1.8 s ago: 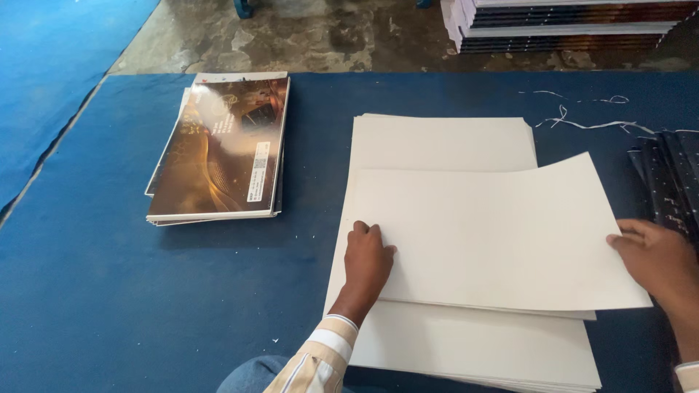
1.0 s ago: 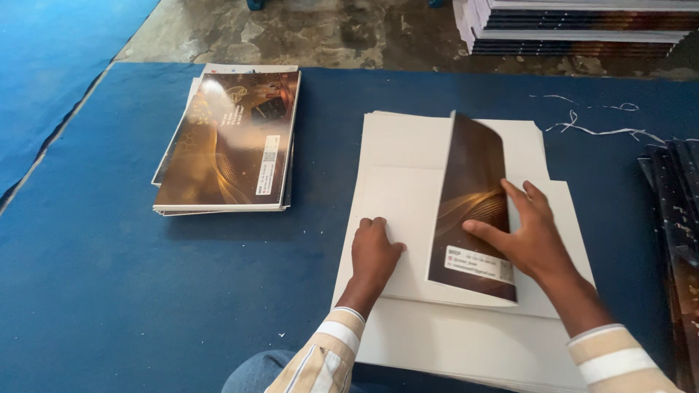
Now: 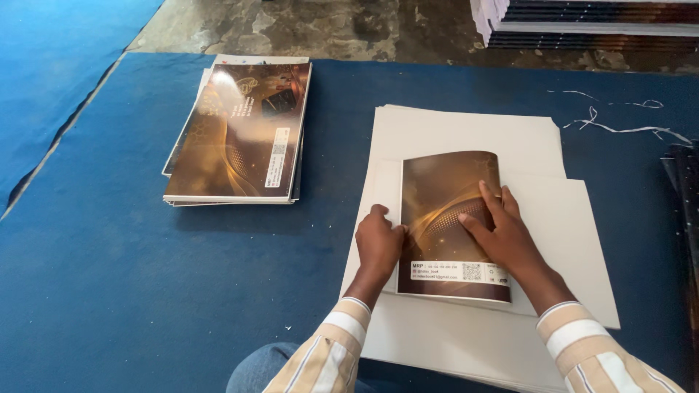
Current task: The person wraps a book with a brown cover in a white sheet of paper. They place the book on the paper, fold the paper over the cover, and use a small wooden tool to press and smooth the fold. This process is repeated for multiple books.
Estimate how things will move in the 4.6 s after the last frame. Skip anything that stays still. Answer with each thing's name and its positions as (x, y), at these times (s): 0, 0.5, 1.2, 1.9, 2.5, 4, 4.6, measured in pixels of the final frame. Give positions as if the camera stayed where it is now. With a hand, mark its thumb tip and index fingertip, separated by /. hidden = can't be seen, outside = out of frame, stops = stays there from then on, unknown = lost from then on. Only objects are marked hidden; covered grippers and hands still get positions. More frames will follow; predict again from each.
dark wooden creasing block: hidden hidden hidden hidden hidden (526, 270) (527, 213)
left hand: (401, 225)/(386, 210) (396, 226)/(385, 220) (397, 227)/(392, 202) (427, 250)/(423, 227) (427, 250)/(431, 215) (427, 278)/(445, 209) (425, 279)/(445, 208)
right hand: (461, 218)/(481, 181) (459, 221)/(482, 185) (455, 225)/(481, 188) (496, 294)/(498, 277) outside/(509, 389) (494, 268)/(488, 243) (499, 211)/(498, 192)

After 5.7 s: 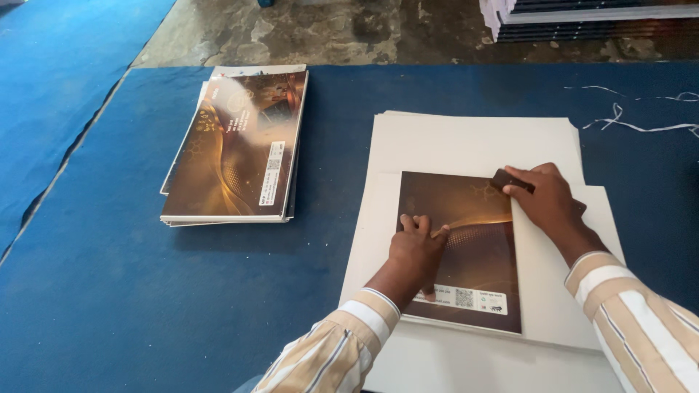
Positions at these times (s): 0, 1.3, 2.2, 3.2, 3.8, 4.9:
brown-covered notebook with white pages: (458, 251) (459, 268) (454, 263) (462, 262) (503, 273) outside
dark wooden creasing block: (537, 193) (536, 298) (531, 305) (517, 361) (509, 366) (509, 366)
left hand: (427, 303)/(446, 225) (425, 299)/(445, 228) (425, 264)/(427, 246) (426, 295)/(432, 251) (470, 310)/(448, 243) (432, 287)/(405, 244)
right hand: (505, 190)/(506, 169) (502, 311)/(491, 288) (503, 315)/(486, 290) (487, 366)/(473, 339) (515, 295)/(547, 294) outside

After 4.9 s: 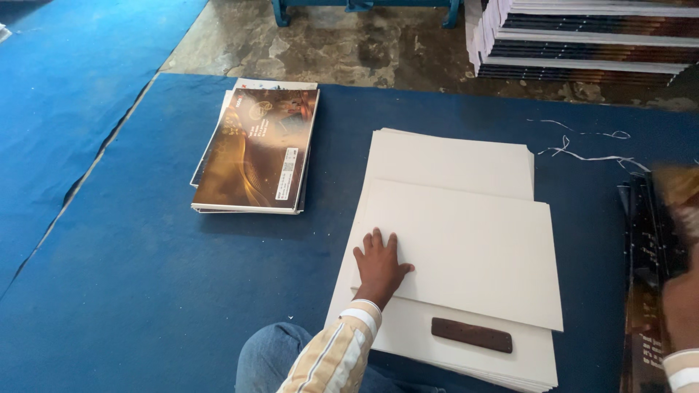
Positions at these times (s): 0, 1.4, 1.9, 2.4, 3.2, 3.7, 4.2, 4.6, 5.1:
brown-covered notebook with white pages: (679, 224) (640, 262) stops
brown-covered notebook with white pages: (459, 251) (486, 251) (461, 237) (448, 230) (437, 237) stops
left hand: (411, 268)/(391, 233) (400, 251)/(396, 229) (415, 231)/(411, 236) (414, 227)/(411, 233) (397, 236)/(389, 226) (385, 235)/(384, 232) (384, 235)/(385, 231) (404, 235)/(402, 233) (410, 269)/(408, 236)
right hand: (640, 298)/(659, 281) (588, 278)/(599, 273) (499, 231)/(504, 228) (434, 236)/(429, 222) (442, 232)/(467, 202) (434, 235)/(459, 204) (432, 237)/(457, 205) (432, 238)/(458, 206) (456, 276)/(466, 262)

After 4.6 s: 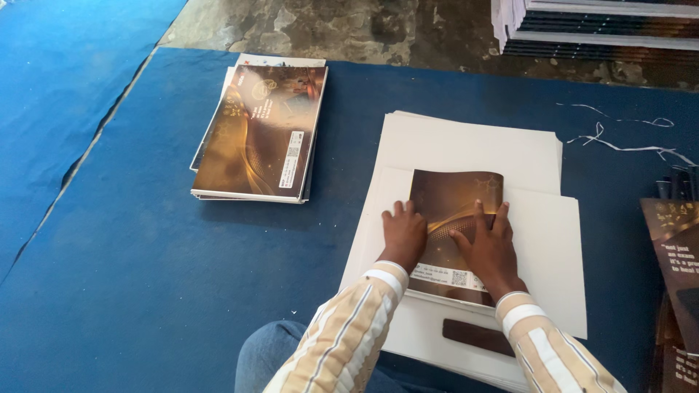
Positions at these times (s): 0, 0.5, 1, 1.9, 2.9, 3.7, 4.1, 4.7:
dark wooden creasing block: (482, 337) (482, 337) (484, 340) (496, 302) (510, 237) (519, 196) (520, 190) (512, 235)
left hand: (419, 228)/(415, 226) (423, 265)/(422, 230) (424, 265)/(425, 221) (427, 257)/(452, 210) (428, 260)/(453, 218) (432, 252)/(453, 224) (428, 266)/(449, 225) (431, 263)/(449, 226)
right hand: (450, 233)/(479, 200) (476, 276)/(486, 261) (480, 351)/(468, 323) (488, 305)/(470, 283) (504, 241)/(495, 220) (510, 198)/(507, 178) (510, 189)/(512, 171) (504, 237)/(491, 215)

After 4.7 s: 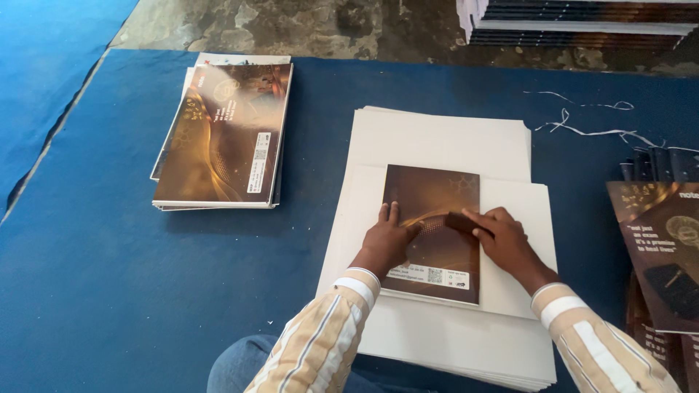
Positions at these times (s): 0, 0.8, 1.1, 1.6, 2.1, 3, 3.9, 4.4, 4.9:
brown-covered notebook with white pages: (430, 234) (432, 239) (431, 238) (429, 236) (452, 240) hidden (688, 249) stops
brown-covered notebook with white pages: hidden hidden hidden hidden hidden (451, 242) (451, 242) (456, 242) (465, 240)
dark wooden creasing block: (484, 229) (487, 292) (488, 319) (471, 320) stops
left hand: (406, 263)/(423, 224) (405, 263)/(424, 223) (405, 262)/(423, 223) (399, 255)/(397, 212) (403, 245)/(398, 215) (408, 249)/(400, 222) (387, 258)/(381, 231) (385, 257)/(379, 231) (382, 246)/(362, 221)
right hand: (476, 231)/(463, 210) (477, 297)/(457, 277) (479, 320)/(451, 302) (466, 306)/(469, 297) (484, 263)/(492, 257) unknown

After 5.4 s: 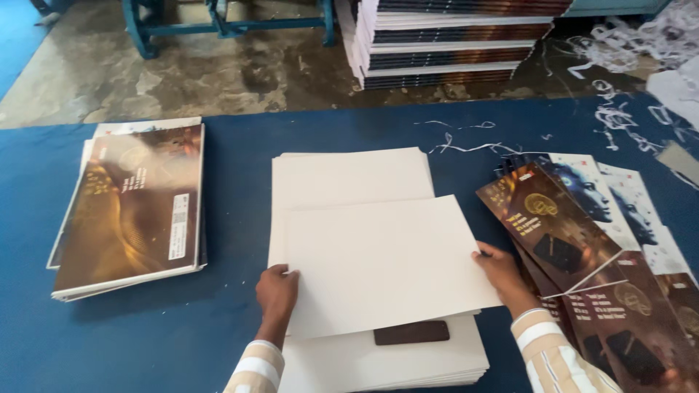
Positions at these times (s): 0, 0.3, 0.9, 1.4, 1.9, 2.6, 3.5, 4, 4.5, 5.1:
brown-covered notebook with white pages: (384, 265) (389, 263) (381, 259) (382, 260) (385, 253) (367, 264) (351, 270) stops
left hand: (297, 273)/(284, 267) (305, 269)/(296, 264) (310, 272)/(297, 261) (313, 274)/(301, 263) (313, 274)/(301, 260) (306, 273)/(305, 266) (319, 277)/(303, 272) (315, 276)/(303, 271) (314, 277)/(306, 262) (335, 279)/(327, 272)
right hand: (473, 255)/(473, 245) (476, 251)/(482, 244) (460, 240)/(464, 224) (406, 248)/(399, 232) (396, 254)/(409, 211) (353, 274)/(371, 222) (335, 282)/(352, 231) (331, 283)/(349, 234) (332, 283)/(350, 235) (350, 285)/(357, 247)

